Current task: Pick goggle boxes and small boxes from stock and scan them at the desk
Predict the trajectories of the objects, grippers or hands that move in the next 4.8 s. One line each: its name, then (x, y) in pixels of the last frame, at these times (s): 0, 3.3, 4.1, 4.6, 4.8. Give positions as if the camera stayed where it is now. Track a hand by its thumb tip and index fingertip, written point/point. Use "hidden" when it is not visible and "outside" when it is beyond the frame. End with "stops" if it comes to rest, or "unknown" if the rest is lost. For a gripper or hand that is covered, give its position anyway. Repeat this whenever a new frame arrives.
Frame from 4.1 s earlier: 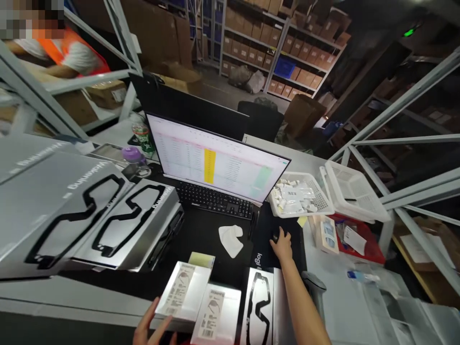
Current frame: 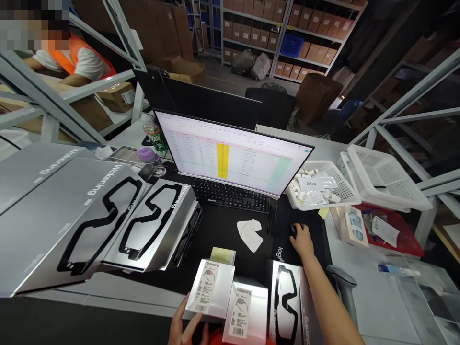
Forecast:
right hand: (294, 236)/(294, 226) (293, 232)/(294, 223) (293, 232)/(294, 224) (285, 228)/(287, 218) (265, 221)/(264, 209)

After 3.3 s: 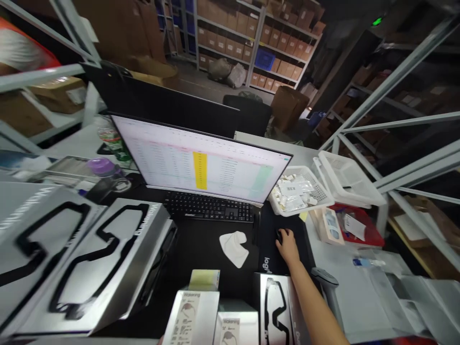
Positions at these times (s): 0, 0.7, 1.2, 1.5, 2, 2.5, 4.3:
silver goggle box: hidden hidden hidden hidden (192, 328) (194, 323) (186, 338)
silver goggle box: (238, 329) (238, 329) (238, 329) (238, 329) (238, 329) (240, 339) (42, 268)
right hand: (278, 240)/(278, 231) (278, 240)/(279, 231) (271, 237)/(271, 226) (250, 232)/(248, 219) (241, 227)/(242, 214) outside/(258, 299) (90, 275)/(128, 252)

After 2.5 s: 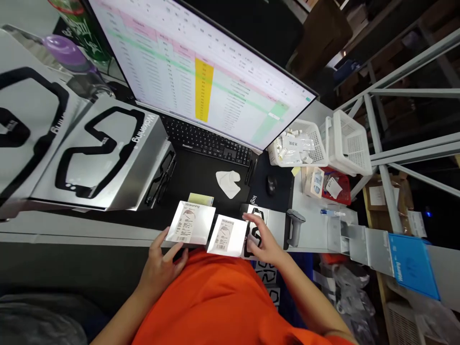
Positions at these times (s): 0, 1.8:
silver goggle box: (228, 236) (9, 137)
left hand: (185, 244)/(182, 243) (172, 246)/(174, 242)
right hand: (251, 244)/(246, 216) (86, 157)/(125, 154)

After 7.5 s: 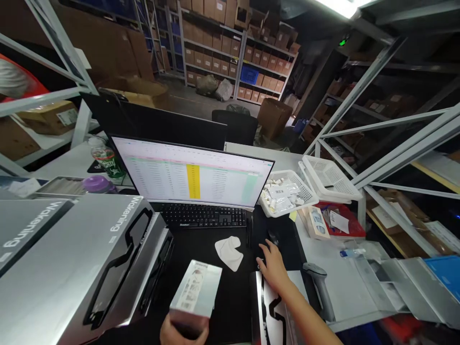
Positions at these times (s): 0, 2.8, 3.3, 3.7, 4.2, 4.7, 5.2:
silver goggle box: hidden (241, 320) (229, 308) (223, 306) (222, 301) (225, 297) (231, 296)
right hand: (261, 259)/(259, 245) (250, 290)/(242, 300) (241, 276)/(234, 290) (237, 278)/(230, 288) (236, 274)/(229, 285) (235, 270)/(225, 283) (254, 259)/(256, 251)

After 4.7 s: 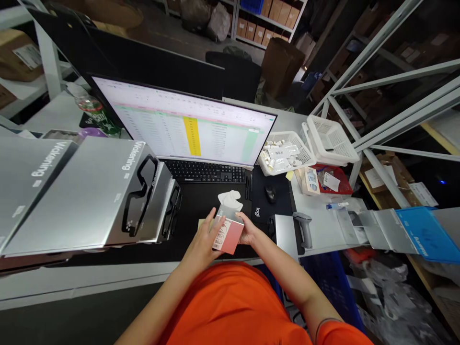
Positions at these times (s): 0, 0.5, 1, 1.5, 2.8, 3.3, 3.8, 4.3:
silver goggle box: (227, 231) (232, 229) (229, 221) stops
left hand: (220, 249)/(225, 219) (221, 243)/(228, 218) (228, 240)/(221, 211) (227, 235)/(219, 208) (228, 236)/(219, 209) (231, 241)/(219, 211) (228, 237)/(219, 210) (227, 231)/(218, 209)
right hand: (234, 215)/(227, 224) (251, 208)/(253, 203) (266, 196)/(269, 184) (267, 198)/(266, 187) (267, 197)/(265, 190) (267, 197)/(266, 190) (267, 197)/(267, 189) (243, 192)/(242, 181)

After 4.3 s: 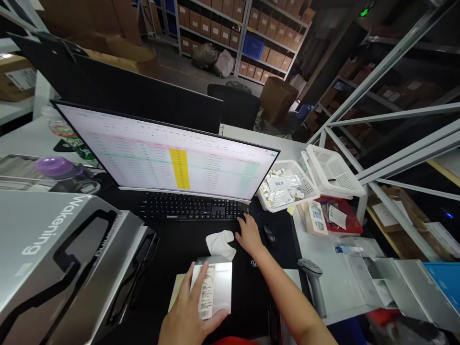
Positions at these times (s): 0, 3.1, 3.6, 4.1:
silver goggle box: (286, 302) (291, 312) (284, 311) outside
right hand: (238, 233)/(238, 218) (282, 330)/(292, 299) (282, 342)/(305, 309) outside/(276, 310)

